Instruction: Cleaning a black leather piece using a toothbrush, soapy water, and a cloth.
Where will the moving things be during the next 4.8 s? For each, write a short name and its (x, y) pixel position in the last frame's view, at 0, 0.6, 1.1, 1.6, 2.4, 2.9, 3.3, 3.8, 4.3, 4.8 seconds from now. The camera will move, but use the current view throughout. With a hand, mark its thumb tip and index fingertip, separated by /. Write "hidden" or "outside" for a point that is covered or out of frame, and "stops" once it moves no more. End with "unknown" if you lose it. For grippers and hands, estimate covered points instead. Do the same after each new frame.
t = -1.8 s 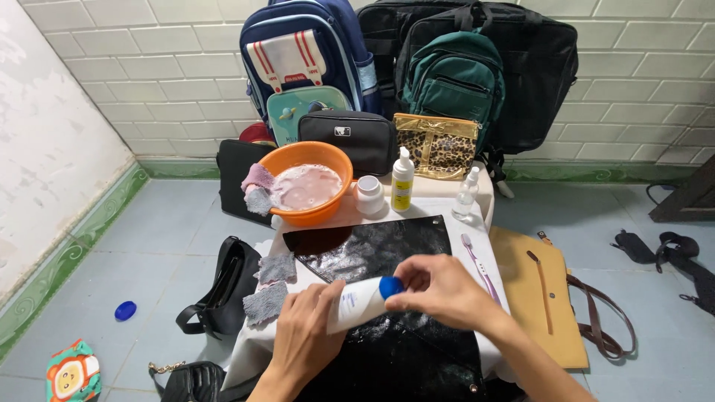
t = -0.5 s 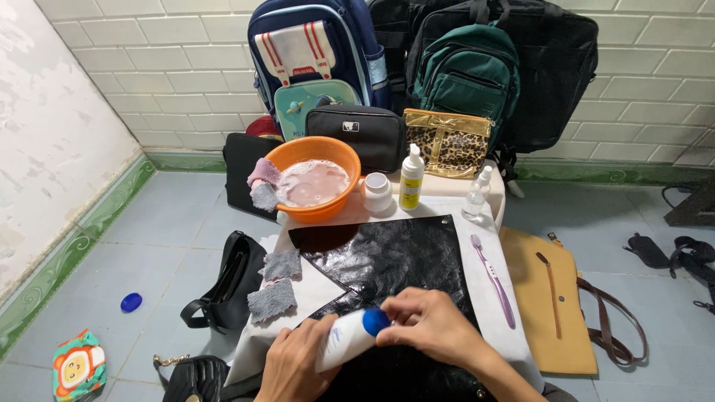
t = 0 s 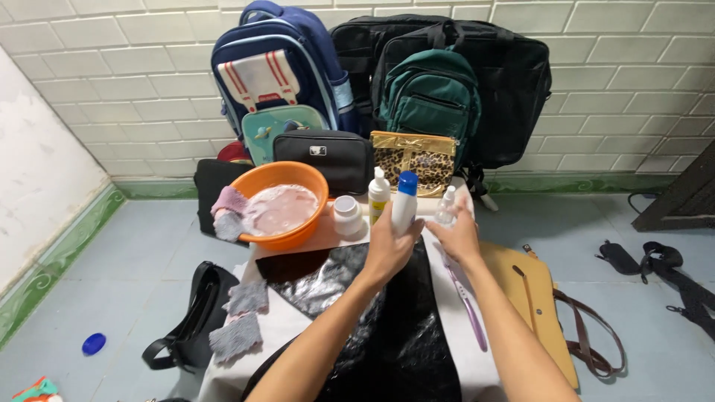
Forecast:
white bottle with blue cap: (404, 204) (420, 188) (418, 193) stops
clear spray bottle: (446, 210) (502, 255) (441, 269) (402, 274) (391, 322) (385, 355) (431, 355) (466, 206) (441, 205) (449, 214)
gray and pink cloth: (236, 337) (236, 337) (236, 337) (236, 337) (236, 337) (236, 337) (236, 337) (236, 337) (225, 320) (280, 211)
left hand: (425, 222)/(411, 210) (431, 205)/(422, 189) (373, 262)/(365, 226) outside/(197, 391) (236, 393)/outside (233, 392)/outside (235, 390)/outside (230, 394)/(224, 388) (225, 332)/(224, 323) (275, 208)/(280, 209)
right hand: (428, 223)/(458, 199) (498, 246)/(488, 224) (439, 287)/(428, 234) (403, 288)/(382, 243) (352, 372)/(311, 337) (391, 376)/(351, 326) (424, 375)/(404, 341) (454, 196)/(462, 194) (429, 196)/(449, 178) (278, 210)/(274, 195)

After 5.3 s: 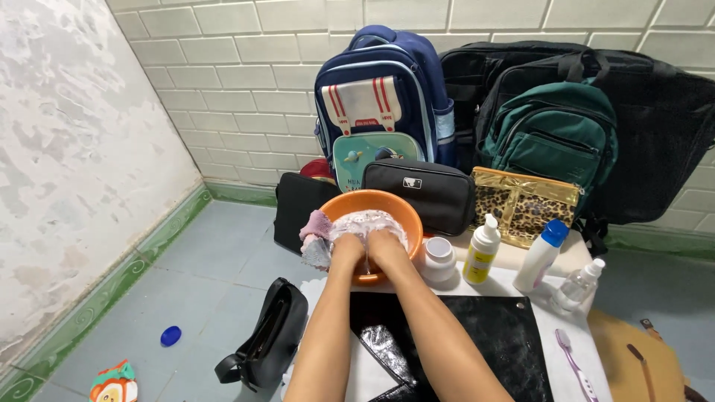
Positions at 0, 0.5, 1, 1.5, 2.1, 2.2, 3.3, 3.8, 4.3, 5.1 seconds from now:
gray and pink cloth: (370, 240) (366, 232) (369, 234) (377, 227) (367, 229) (367, 225) (373, 244) (365, 205) (368, 221) (369, 214)
left hand: (359, 246)/(352, 248) (364, 233)/(359, 231) (369, 228)/(360, 236) (378, 224)/(377, 231) (363, 210)/(362, 227) (360, 206)/(362, 223) (361, 236)/(361, 235) (341, 189)/(346, 190) (374, 217)/(368, 207) (361, 226)/(363, 194)
right hand: (372, 255)/(376, 251) (370, 235)/(374, 237) (372, 239)/(374, 236) (376, 220)/(387, 225) (363, 239)/(369, 241) (364, 232)/(369, 235) (386, 242)/(385, 243) (388, 194)/(387, 192) (372, 186)/(363, 188) (363, 211)/(357, 199)

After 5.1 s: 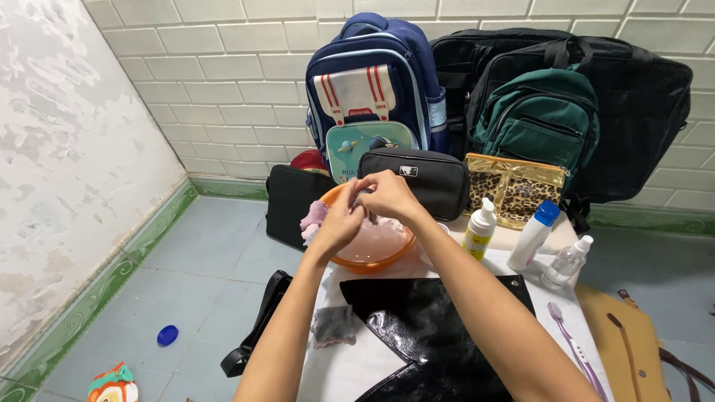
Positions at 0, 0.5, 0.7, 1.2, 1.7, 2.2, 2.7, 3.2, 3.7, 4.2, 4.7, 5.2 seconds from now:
gray and pink cloth: (364, 204) (360, 211) (358, 213) (362, 208) (366, 203) (362, 200) (358, 196) (342, 178) (327, 159) (271, 203) (376, 399) outside
left hand: (357, 217)/(358, 184) (363, 210)/(366, 220) (368, 200)/(367, 210) (356, 214)/(359, 213) (363, 208)/(365, 227) (354, 218)/(359, 217) (351, 185)/(364, 216) (371, 186)/(357, 199) (320, 150)/(325, 169) (265, 207)/(290, 219) outside/(388, 401) outside
right hand: (358, 202)/(351, 190) (383, 225)/(351, 188) (369, 224)/(365, 203) (375, 225)/(373, 222) (364, 204)/(359, 192) (366, 221)/(371, 219) (362, 212)/(356, 184) (358, 212)/(361, 217) (355, 162)/(354, 164) (386, 150)/(364, 153) (388, 400)/(383, 390) outside

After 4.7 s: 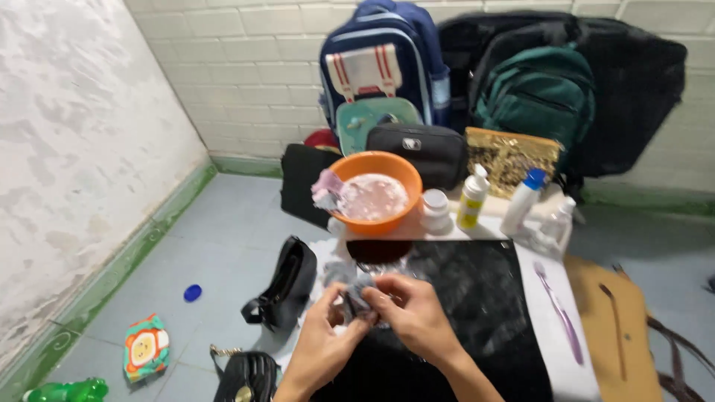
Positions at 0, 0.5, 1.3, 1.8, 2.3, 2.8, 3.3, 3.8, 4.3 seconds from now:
gray and pink cloth: (359, 298) outside outside (418, 389) (453, 369) (421, 251) (406, 253) (397, 248) (380, 248)
left hand: (372, 319)/(368, 300) (447, 401)/outside outside/(418, 394) outside/(416, 392) outside/(410, 376) (335, 345)/(325, 341) (337, 352)/(323, 347) (337, 335)/(330, 332) (343, 251)/(352, 242)
right hand: (368, 298)/(365, 294) outside/(469, 383) outside/(445, 395) outside (472, 380)/(470, 354) (409, 268)/(404, 251) (396, 275)/(399, 257) (357, 253)/(364, 233) (369, 261)/(353, 256)

